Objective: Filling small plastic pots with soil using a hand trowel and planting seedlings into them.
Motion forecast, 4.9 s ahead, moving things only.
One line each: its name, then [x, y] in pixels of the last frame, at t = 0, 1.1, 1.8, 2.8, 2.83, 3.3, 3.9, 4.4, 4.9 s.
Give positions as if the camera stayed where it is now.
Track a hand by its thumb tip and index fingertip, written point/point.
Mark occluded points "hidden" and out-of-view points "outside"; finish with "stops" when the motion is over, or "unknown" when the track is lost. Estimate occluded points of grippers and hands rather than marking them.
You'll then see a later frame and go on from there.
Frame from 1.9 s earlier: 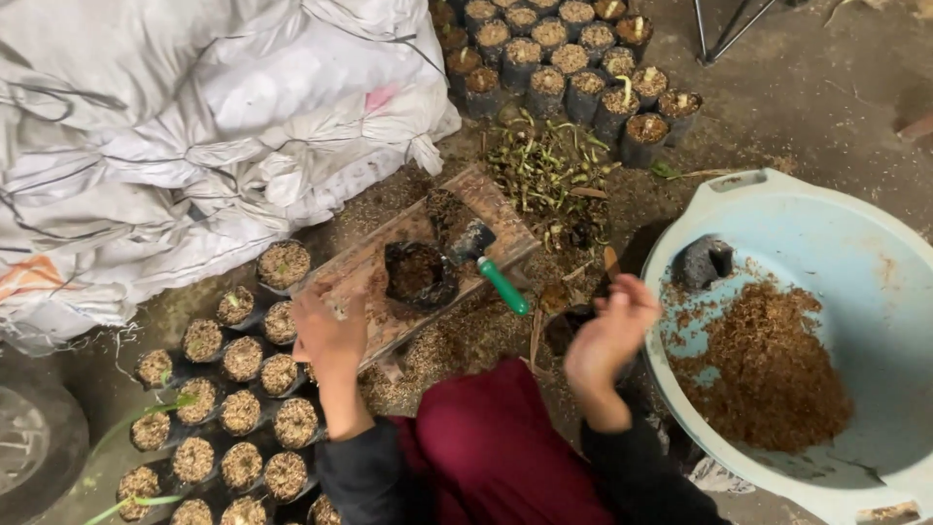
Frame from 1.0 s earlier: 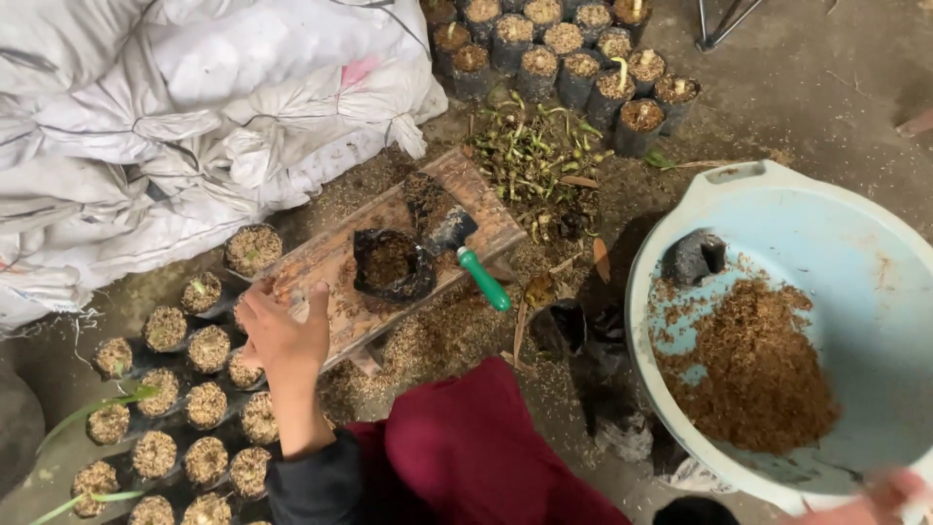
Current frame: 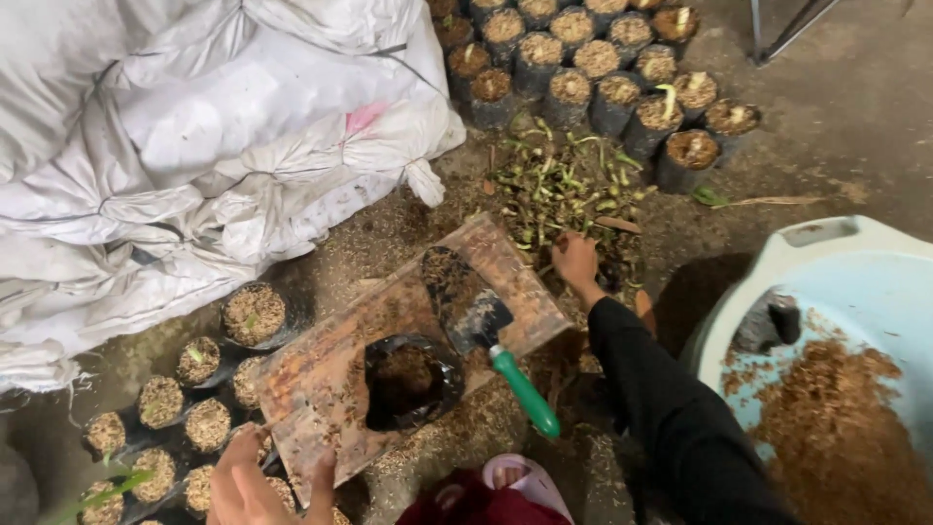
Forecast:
green-handled hand trowel: [485, 331] [485, 331] hidden [509, 346] [523, 345] [819, 476] [763, 497] [746, 503] [771, 502]
left hand: [330, 456]/[261, 443] [359, 397]/[302, 379] [358, 402]/[340, 393] [391, 418]/[386, 413] [393, 414]/[387, 409] [397, 380]/[387, 375] [381, 382]/[369, 363] [396, 388]/[380, 356] [406, 396]/[379, 357]
right hand: [554, 246]/[560, 249] [596, 273]/[591, 258] [375, 399]/[390, 401] [532, 398]/[560, 397] [546, 405]/[572, 394] [844, 519]/outside outside/[818, 512] outside outside

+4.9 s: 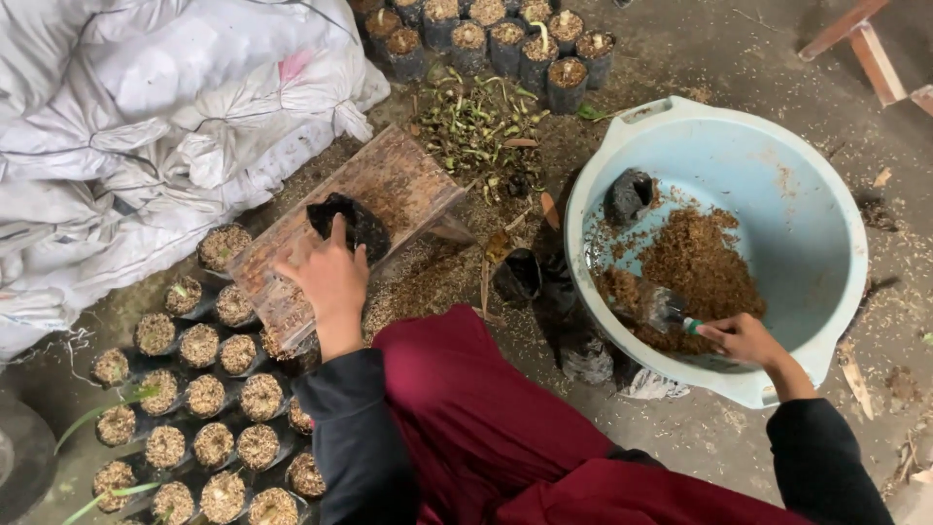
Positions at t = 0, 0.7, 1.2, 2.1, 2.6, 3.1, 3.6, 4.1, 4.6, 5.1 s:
green-handled hand trowel: [665, 309] [553, 198] [378, 167] hidden hidden [670, 232] [644, 272] [643, 308] [658, 311] [681, 254]
left hand: [362, 246]/[334, 213] [365, 245]/[333, 218] [369, 239]/[333, 213] [357, 227]/[344, 207] [345, 229]/[347, 203] [364, 236]/[334, 203] [350, 244]/[328, 207] [349, 243]/[325, 202] [356, 242]/[332, 207] [344, 233]/[338, 209]
right hand: [699, 331]/[697, 336] [613, 225]/[625, 239] [412, 145]/[445, 155] [308, 146]/[318, 141] [347, 154]/[350, 147] [705, 249]/[735, 246] [683, 292]/[687, 283] [666, 319]/[678, 319] [697, 329]/[694, 346] [723, 280]/[716, 291]

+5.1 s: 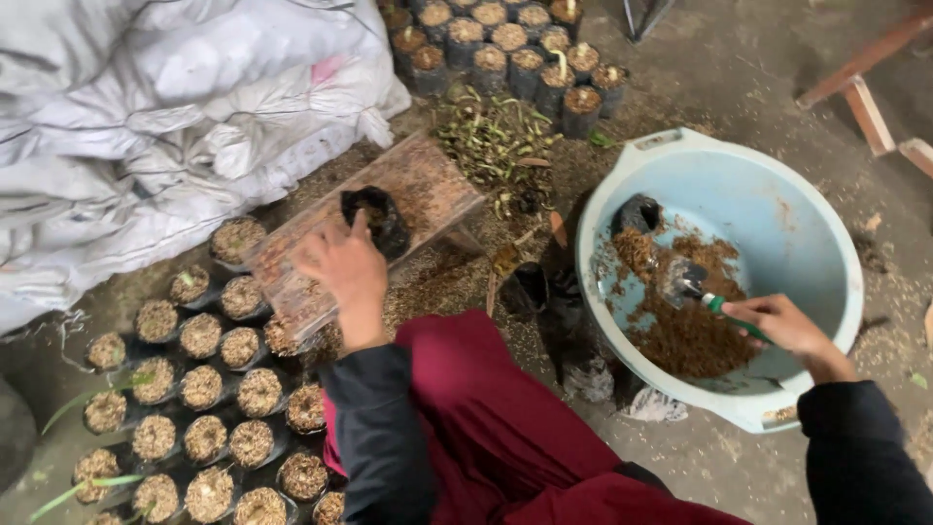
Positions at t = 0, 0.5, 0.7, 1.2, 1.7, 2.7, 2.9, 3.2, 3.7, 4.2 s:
green-handled hand trowel: [687, 283] [508, 190] [445, 173] [356, 182] [604, 166] [650, 331] [676, 351] [655, 336] [666, 339] [714, 308]
left hand: [365, 236]/[361, 213] [353, 247]/[354, 213] [350, 234]/[360, 215] [357, 234]/[365, 212] [359, 253]/[370, 199] [332, 251]/[351, 218] [330, 252]/[353, 217] [340, 249]/[359, 216] [345, 257]/[363, 218] [356, 257]/[367, 217]
right hand: [727, 309]/[720, 320] [563, 191]/[594, 207] [487, 158]/[515, 171] [401, 194]/[408, 187] [657, 193]/[676, 179] [687, 332]/[693, 333] [705, 356]/[718, 361] [682, 353]/[710, 364] [704, 356]/[702, 373] [751, 330]/[752, 355]

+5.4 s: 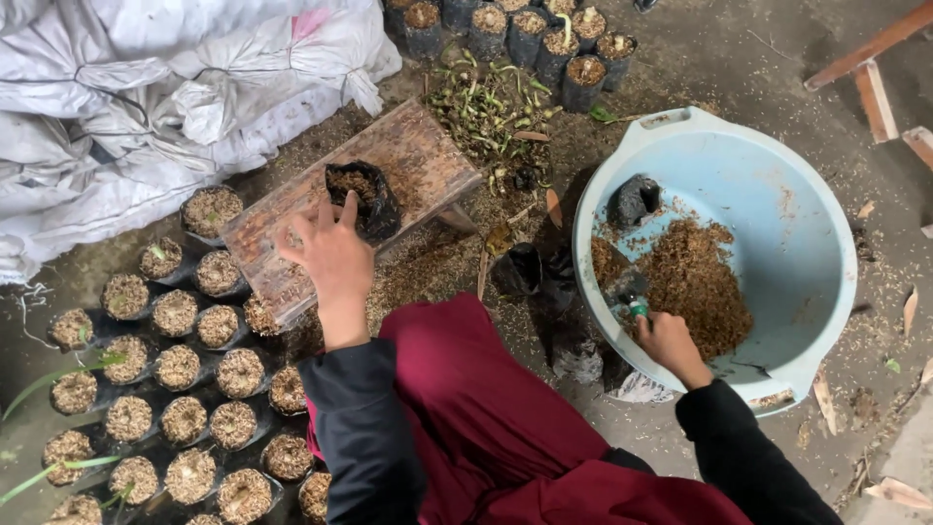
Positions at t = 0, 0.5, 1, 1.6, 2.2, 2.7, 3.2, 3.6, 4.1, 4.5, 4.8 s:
green-handled hand trowel: [628, 289] [643, 292] [598, 200] [431, 164] [388, 155] [357, 148] [347, 160] [370, 147] [673, 164] [686, 274] [626, 261]
left hand: [338, 241]/[355, 199] [340, 237]/[352, 194] [347, 234]/[347, 188] [344, 230]/[350, 188] [348, 223]/[347, 168] [348, 222]/[355, 170] [353, 223]/[358, 169] [347, 229]/[356, 166] [362, 220]/[336, 161] [303, 205]/[273, 169] [295, 204]/[237, 188]
right hand: [636, 321]/[643, 339] [674, 317]/[664, 326] [647, 230]/[646, 240] [483, 146]/[508, 153] [405, 127]/[446, 126] [356, 120]/[391, 105] [352, 131]/[380, 114] [392, 115]/[417, 107] [734, 193]/[737, 199] [709, 296]/[723, 303] [652, 273]/[655, 263]

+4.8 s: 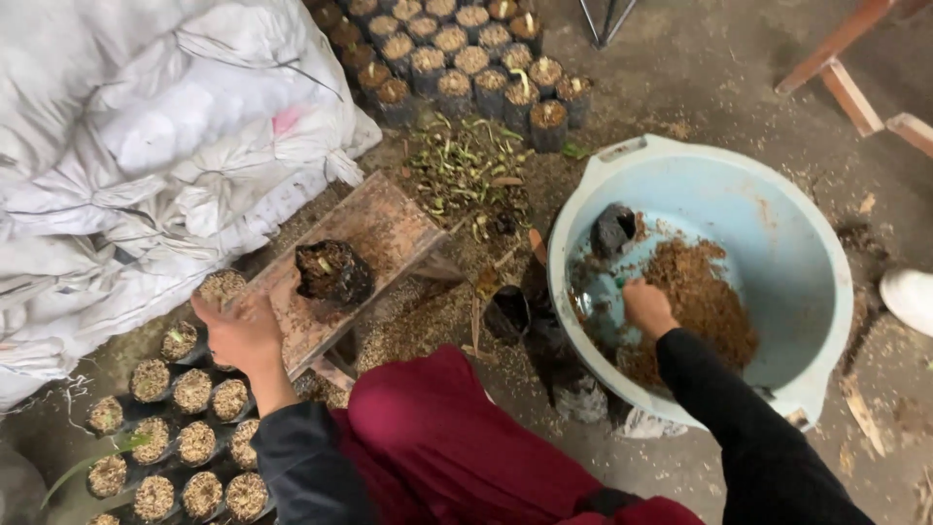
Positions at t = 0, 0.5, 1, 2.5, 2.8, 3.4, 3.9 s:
green-handled hand trowel: [605, 289] [621, 318] [664, 357] [610, 350] [618, 288] [651, 361] [649, 363]
left hand: [262, 294]/[205, 290] [253, 290]/[201, 292] [257, 291]/[220, 285] [263, 290]/[229, 281] stops
right hand: [632, 298]/[634, 286] [649, 320]/[647, 321] [693, 339]/[705, 355] [641, 359]/[646, 372] [655, 299]/[656, 292] [688, 372]/[693, 376] [684, 376]/[692, 374]

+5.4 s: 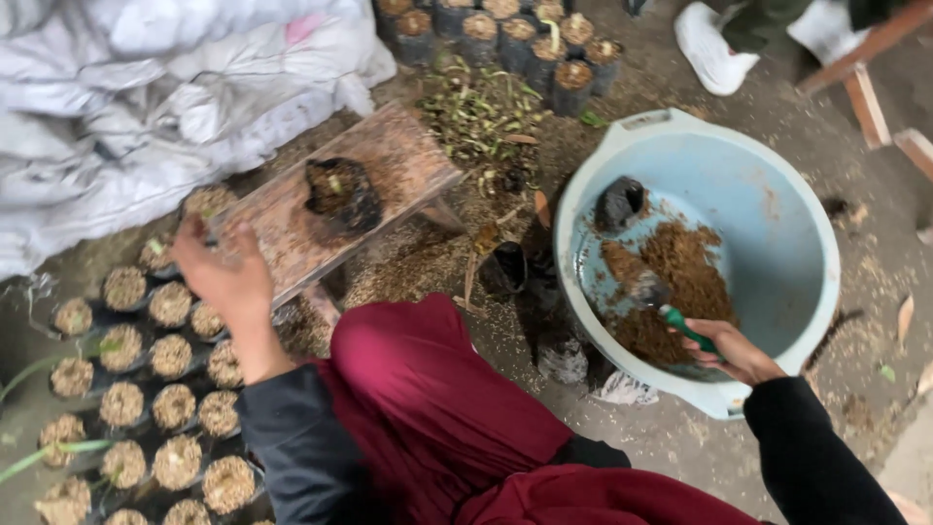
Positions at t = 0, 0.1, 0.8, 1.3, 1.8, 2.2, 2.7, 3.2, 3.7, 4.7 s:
green-handled hand trowel: [652, 292] [655, 278] [382, 203] [343, 208] [516, 196] [657, 332] [645, 359] [651, 353] [676, 318] [400, 195]
left hand: [241, 228]/[199, 216] [240, 235]/[191, 219] [290, 211]/[266, 218] [280, 208]/[285, 229] [251, 191]/[250, 200] [268, 206]/[256, 207] [268, 223]/[257, 225] [277, 225]/[266, 223] [289, 224]/[273, 224] [317, 229]/[306, 232]
right hand: [691, 322]/[671, 330] [698, 305]/[676, 310] [425, 227]/[434, 226] [387, 246]/[402, 223] [562, 260]/[563, 239] [691, 346]/[710, 350] [675, 365]/[696, 377] [686, 374]/[689, 375] [709, 348]/[698, 359] [442, 179]/[466, 199]

